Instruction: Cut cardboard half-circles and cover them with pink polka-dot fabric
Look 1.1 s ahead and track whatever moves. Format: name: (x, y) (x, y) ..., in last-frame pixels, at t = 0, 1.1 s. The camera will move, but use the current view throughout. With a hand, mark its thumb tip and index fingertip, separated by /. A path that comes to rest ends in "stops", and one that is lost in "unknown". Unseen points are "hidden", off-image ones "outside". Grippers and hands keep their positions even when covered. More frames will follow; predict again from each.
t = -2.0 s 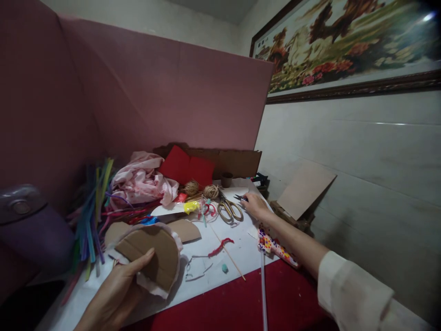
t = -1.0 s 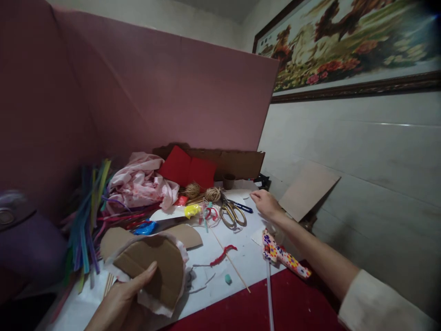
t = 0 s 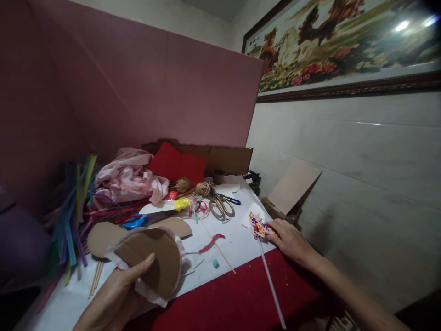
floral hot glue gun: (263, 228) (261, 248)
left hand: (161, 257)/(154, 236) (151, 258)/(154, 237)
right hand: (267, 232)/(264, 226) (173, 257)/(172, 247)

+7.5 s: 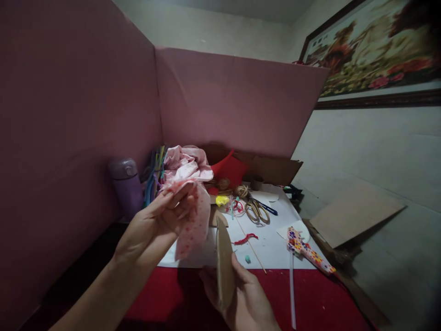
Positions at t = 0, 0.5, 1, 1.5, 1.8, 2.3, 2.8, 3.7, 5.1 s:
brown cardboard half-circle: (224, 262) (231, 217) (278, 191) (278, 244) (265, 263) (239, 248) (230, 249) (268, 258) (279, 259)
large pink polka-dot fabric: (189, 188) (199, 185) (201, 169) (216, 192) (217, 194) (213, 211) (200, 213) (204, 208) (211, 184)
left hand: (174, 192)/(181, 182) (176, 171)/(183, 162) (165, 148)/(158, 147) (234, 196)/(234, 194) (235, 231)/(239, 237) (199, 244)/(196, 239) (181, 237)/(185, 234) (199, 256)/(206, 253) (219, 217)/(227, 206)
right hand: (228, 252)/(217, 255) (233, 211)/(231, 208) (286, 189)/(283, 181) (282, 248)/(279, 234) (265, 254)/(259, 241) (248, 242)/(242, 241) (237, 242)/(234, 238) (269, 251)/(264, 241) (278, 255)/(274, 264)

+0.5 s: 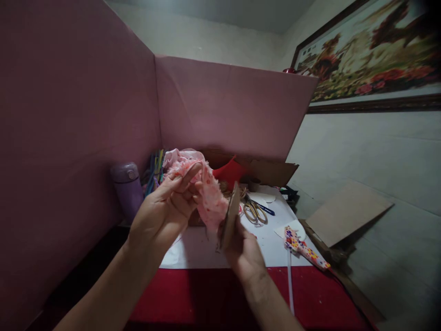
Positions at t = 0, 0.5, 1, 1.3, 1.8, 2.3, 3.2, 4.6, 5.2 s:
brown cardboard half-circle: (231, 217) (274, 192) (276, 242) (264, 260) (239, 247) (230, 248) (267, 256) (277, 257) (259, 240)
large pink polka-dot fabric: (200, 187) (202, 171) (216, 193) (217, 195) (214, 212) (201, 215) (205, 209) (210, 187) (212, 206)
left hand: (180, 174)/(187, 165) (170, 152)/(164, 151) (234, 197)/(233, 196) (235, 231)/(239, 236) (201, 245)/(198, 239) (183, 238)/(187, 236) (201, 256)/(208, 253) (219, 218)/(226, 208) (201, 236)/(206, 238)
right hand: (233, 211)/(231, 208) (282, 189)/(279, 182) (280, 245)/(277, 232) (264, 251)/(259, 239) (248, 241)/(242, 240) (237, 241)/(234, 238) (267, 249)/(262, 240) (276, 253)/(272, 262) (262, 226)/(255, 222)

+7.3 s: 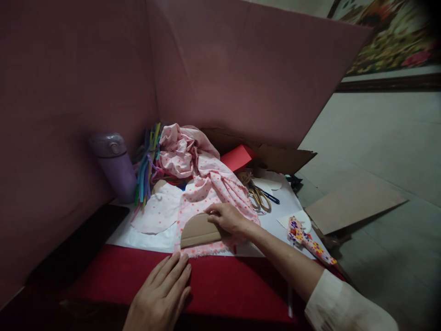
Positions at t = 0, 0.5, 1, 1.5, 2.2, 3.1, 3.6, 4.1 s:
brown cardboard half-circle: (203, 231) (202, 232) (202, 233) (201, 236) (201, 235) (214, 230) stops
left hand: (184, 287)/(194, 267) (182, 287)/(193, 270) (180, 286)/(192, 271) (182, 282)/(192, 270) (189, 261)/(194, 257) (195, 241)/(210, 232) (198, 243)/(210, 232) (204, 254)/(211, 233)
right hand: (208, 218)/(203, 213) (208, 219)/(204, 214) (210, 220)/(204, 215) (209, 223)/(204, 218) (210, 225)/(206, 221) (252, 250)/(244, 251) (233, 245)/(234, 249) (236, 244)/(233, 249)

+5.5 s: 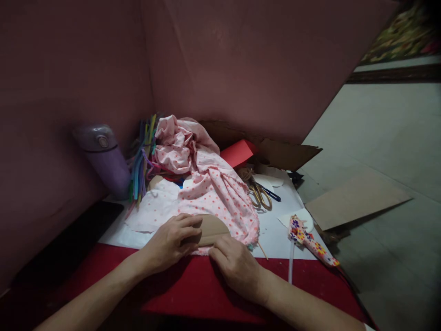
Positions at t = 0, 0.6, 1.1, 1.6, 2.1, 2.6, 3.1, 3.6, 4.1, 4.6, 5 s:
brown cardboard half-circle: (207, 229) (207, 228) (202, 230) (201, 230) (204, 230) (207, 230) (199, 231) (199, 232) (200, 231) (200, 230) (198, 227)
left hand: (198, 241)/(206, 239) (198, 239)/(205, 237) (176, 223)/(184, 214) (176, 249)/(181, 226) (175, 247)/(186, 233) (175, 248)/(187, 238) (172, 241)/(182, 233) (174, 237)/(173, 245) (179, 234)/(177, 237) (182, 234)/(179, 223) (177, 229)/(174, 221)
right hand: (213, 255)/(213, 261) (224, 249)/(216, 250) (222, 245)/(212, 241) (223, 245)/(218, 245) (225, 244)/(220, 245) (239, 232)/(229, 229) (207, 261)/(198, 240) (205, 265)/(197, 241) (206, 265)/(198, 242) (196, 267)/(198, 242) (206, 241)/(198, 233)

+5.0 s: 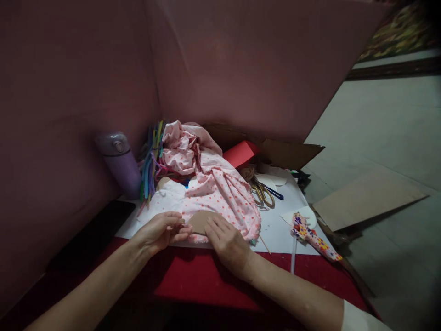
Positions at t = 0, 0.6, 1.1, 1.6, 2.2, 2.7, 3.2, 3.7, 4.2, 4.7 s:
brown cardboard half-circle: (203, 222) (208, 214) (206, 216) (205, 222) (210, 227) stops
left hand: (184, 224)/(181, 216) (206, 231)/(209, 225) (208, 230)/(208, 226) (212, 219)/(213, 220) (208, 222)/(215, 221) (205, 221)/(212, 217) stops
right hand: (211, 235)/(203, 228) (212, 228)/(202, 208) (209, 233)/(200, 217) (212, 233)/(205, 232) (236, 253)/(231, 251) (232, 251)/(226, 250) (238, 258)/(229, 249) (232, 257)/(224, 250) (232, 255)/(224, 247) (240, 234)/(233, 230)

